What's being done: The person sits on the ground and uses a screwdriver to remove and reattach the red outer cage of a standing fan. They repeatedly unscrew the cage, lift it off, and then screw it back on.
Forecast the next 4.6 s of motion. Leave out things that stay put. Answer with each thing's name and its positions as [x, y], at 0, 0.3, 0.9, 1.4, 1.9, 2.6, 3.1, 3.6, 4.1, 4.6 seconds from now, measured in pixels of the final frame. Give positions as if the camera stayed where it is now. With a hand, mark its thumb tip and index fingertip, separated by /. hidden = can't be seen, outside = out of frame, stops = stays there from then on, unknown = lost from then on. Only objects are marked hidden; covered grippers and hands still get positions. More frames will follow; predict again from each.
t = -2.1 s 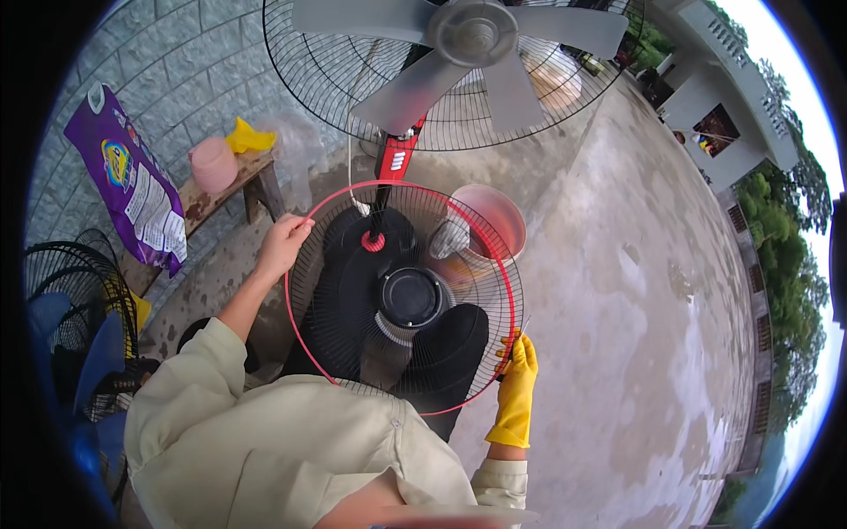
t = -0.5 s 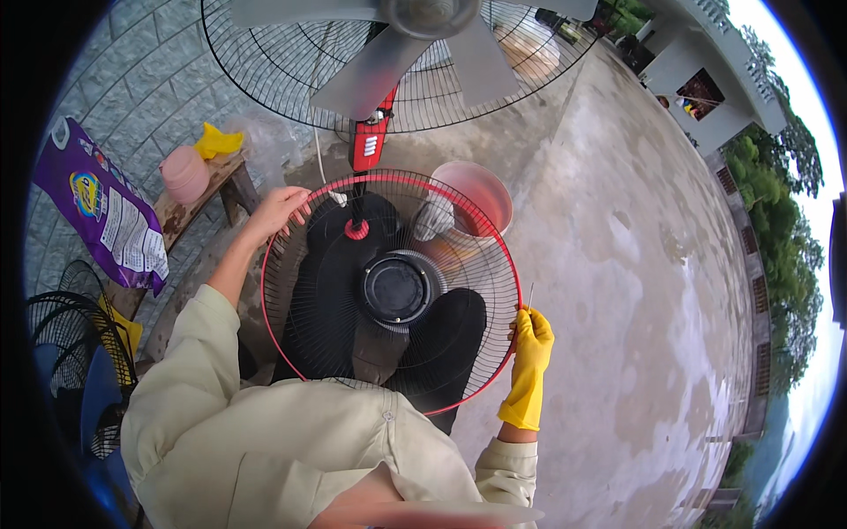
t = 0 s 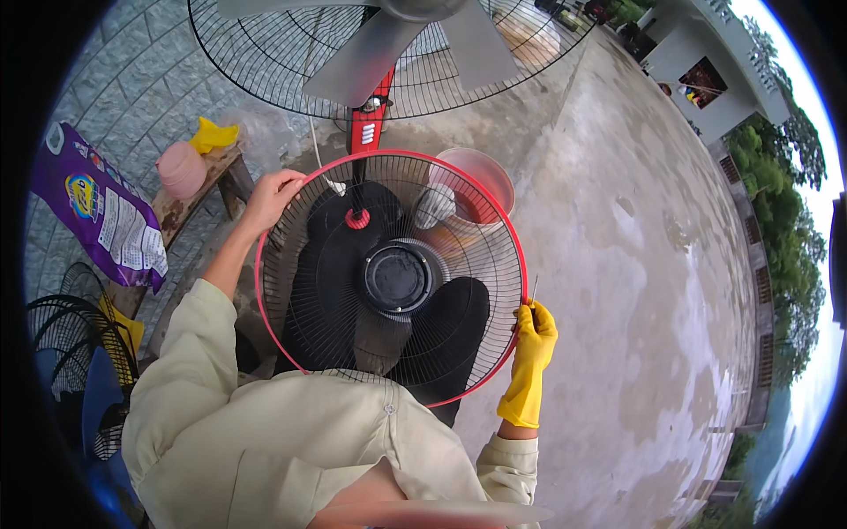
black-handled screwdriver: [533, 302] [532, 292] [531, 308] [526, 337] [527, 328] [509, 340] [508, 343] [506, 345] [501, 352] [497, 359]
left hand: [303, 180]/[309, 179] [308, 175]/[311, 174] [288, 200]/[294, 194] [274, 261]/[280, 255] [271, 251]/[281, 248] [295, 283]/[291, 246] [344, 358]/[345, 366] [330, 361]/[334, 353] [301, 336]/[306, 325] [298, 325]/[301, 317]
right hand: [525, 306]/[525, 300] [525, 297]/[521, 294] [520, 312]/[525, 305] [513, 343]/[512, 336] [515, 331]/[510, 328] [490, 346]/[505, 328] [486, 349]/[504, 331] [487, 348]/[504, 332] [484, 354]/[500, 338] [480, 359]/[495, 343]

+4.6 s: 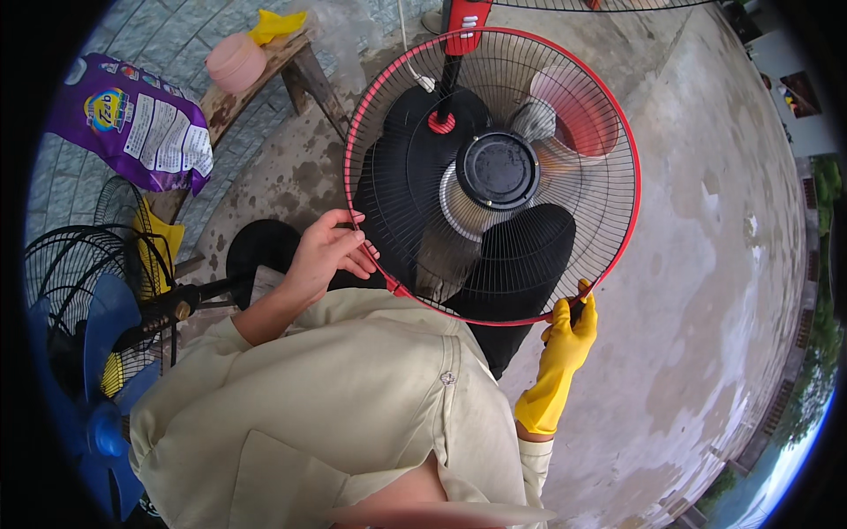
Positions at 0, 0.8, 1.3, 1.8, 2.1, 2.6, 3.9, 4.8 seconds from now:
black wire front fan grille: [496, 172] [504, 177] [504, 176] [503, 173] [503, 171] [511, 174] [506, 172] [500, 236]
red plastic fan rim ring: [492, 176] [501, 180] [497, 177] [496, 178] [496, 174] [503, 176] [500, 173] [490, 230]
black-handled screwdriver: [580, 304] [576, 317] [573, 316] [583, 320] [592, 319] [608, 295] [624, 272] [619, 312]
left hand: [360, 229]/[365, 219] [404, 68]/[404, 60] [419, 51]/[418, 49] [431, 44]/[431, 45] [423, 43]/[425, 46] [414, 51]/[421, 50] [409, 43]/[414, 51] [422, 88]/[434, 84]
right hand: [562, 301]/[580, 285] [564, 314]/[589, 299] [563, 315]/[587, 296] [573, 315]/[592, 300] [585, 312]/[594, 299] [601, 289]/[614, 283] [614, 262]/[621, 256] [612, 305]/[629, 288]

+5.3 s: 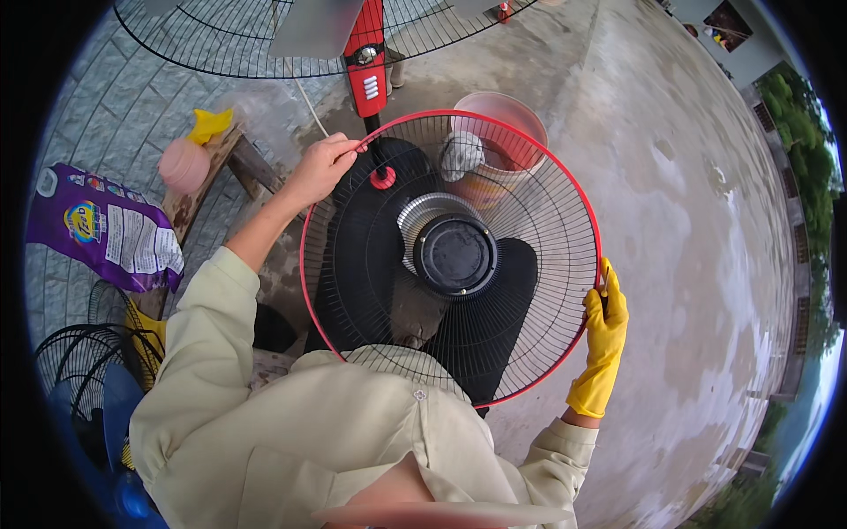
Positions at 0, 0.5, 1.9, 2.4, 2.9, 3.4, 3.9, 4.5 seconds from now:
black wire front fan grille: [454, 255] [451, 251] [450, 269] [442, 276] [448, 257] [462, 241] stops
red plastic fan rim ring: [450, 259] [450, 256] [455, 251] [443, 260] [449, 241] [463, 254] [543, 193] [614, 183]
black-handled screwdriver: [603, 291] [604, 295] [611, 279] [593, 293] [566, 264] [577, 269] [617, 351] [642, 299]
left hand: [355, 151]/[363, 148] [343, 151]/[350, 143] [298, 229]/[300, 222] [285, 245]/[289, 237] [402, 381]/[433, 352] [444, 375]/[454, 363] [542, 268]/[564, 284] [643, 169]/[662, 190]
right hand: [592, 290]/[605, 263] [594, 299]/[600, 277] [616, 283]/[605, 271] [595, 298]/[587, 283] [574, 269]/[566, 256] [588, 276]/[580, 254] [603, 349]/[634, 321] [633, 323]/[668, 308]

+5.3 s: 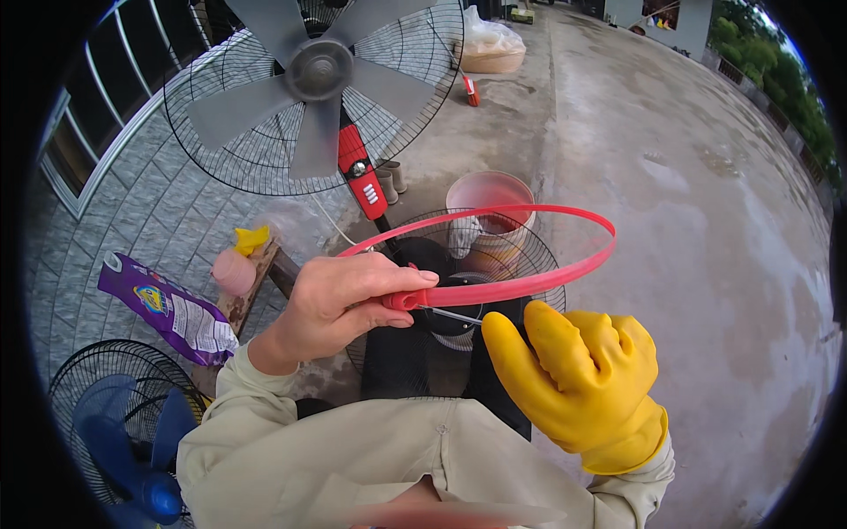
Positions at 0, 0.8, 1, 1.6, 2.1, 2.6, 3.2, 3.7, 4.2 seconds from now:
red plastic fan rim ring: [476, 255] [480, 271] [469, 273] [402, 241] [411, 288] [423, 303] [393, 248] [378, 248] [389, 255]
black-handled screwdriver: [476, 321] [438, 316] [427, 313] [477, 284] [439, 306] [401, 309] [461, 301] [481, 298] [505, 313]
left hand: [407, 321]/[429, 276] [388, 328]/[405, 281] [387, 320]/[404, 277] [414, 290]/[412, 245] [381, 304]/[385, 264] [356, 302]/[365, 270] [400, 306]/[406, 282] [418, 300]/[424, 276] [432, 315]/[438, 294]
right hand: [533, 370]/[502, 333] [504, 354]/[466, 326] [489, 349]/[460, 321] [528, 315]/[494, 278] [517, 344]/[485, 320] [490, 327]/[447, 315] [503, 336]/[491, 309] [532, 309]/[515, 283] [522, 320]/[514, 300]

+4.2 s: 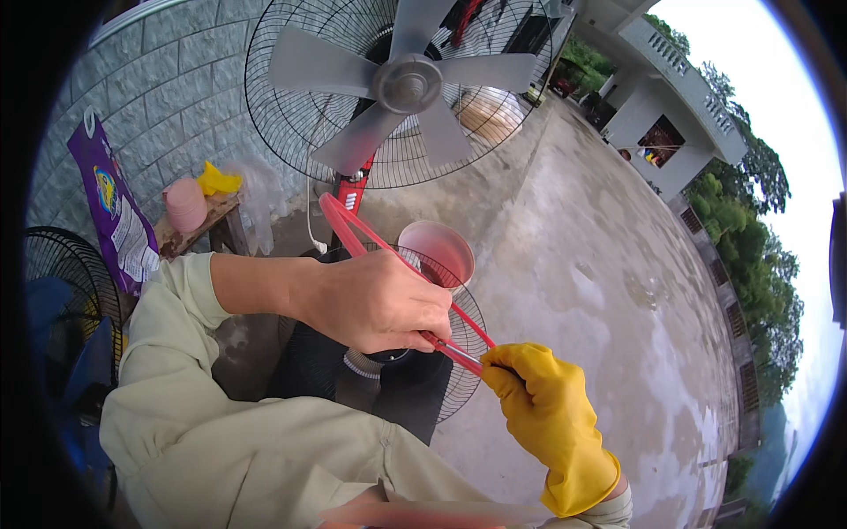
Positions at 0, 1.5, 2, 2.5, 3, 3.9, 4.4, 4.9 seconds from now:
black wire front fan grille: [386, 341] [386, 341] [386, 341] [378, 332] [381, 330] [385, 325] stops
red plastic fan rim ring: [410, 287] [399, 313] [374, 332] [374, 334] [378, 333] [386, 327] stops
black-handled screwdriver: [482, 364] [492, 386] [492, 399] [491, 397] [487, 398] [486, 383] [491, 364] [497, 331]
left hand: [426, 348]/[446, 335] [302, 252]/[308, 236] [279, 267]/[285, 252] [290, 263]/[295, 257] [301, 264]/[302, 266] [299, 253]/[304, 243] stops
right hand: [492, 373]/[494, 357] [484, 390]/[500, 373] [482, 403]/[495, 388] [481, 397]/[495, 385] [477, 396]/[492, 384] [481, 380]/[485, 371] [485, 368]/[478, 363] [490, 335]/[487, 333]

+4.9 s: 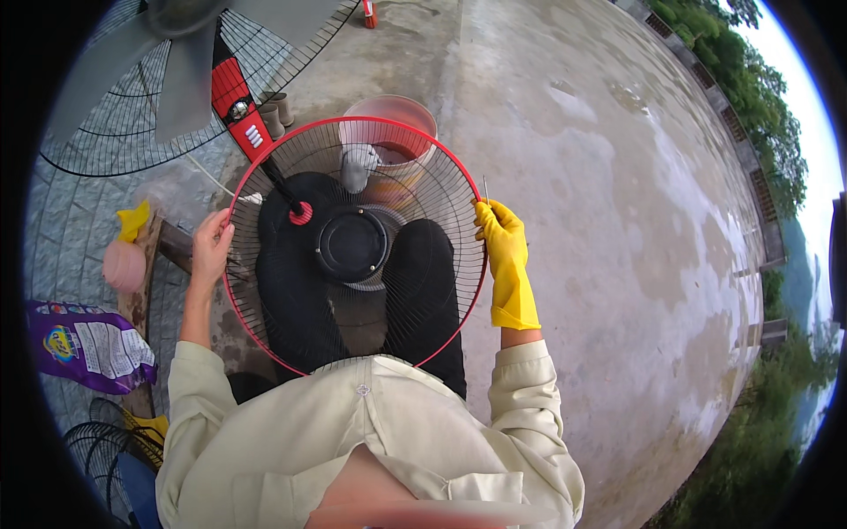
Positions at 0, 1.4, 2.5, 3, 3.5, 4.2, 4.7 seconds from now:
black wire front fan grille: [353, 245] [360, 251] [366, 253] [373, 246] [366, 248] [360, 248] [360, 242]
black-handled screwdriver: [486, 194] [378, 110] [381, 114] [472, 154] [511, 222] [506, 235] [505, 243]
left hand: [231, 227]/[230, 211] [236, 221]/[234, 212] [285, 150]/[288, 152] [249, 292]/[247, 276] [260, 331]/[262, 322] [237, 286]/[238, 278] [234, 221]/[236, 223]
right hand: [479, 202]/[476, 200] [376, 115]/[381, 117] [373, 122]/[380, 123] [467, 157]/[462, 159] [499, 229]/[492, 221] [490, 239]/[487, 232] [493, 246]/[489, 234]

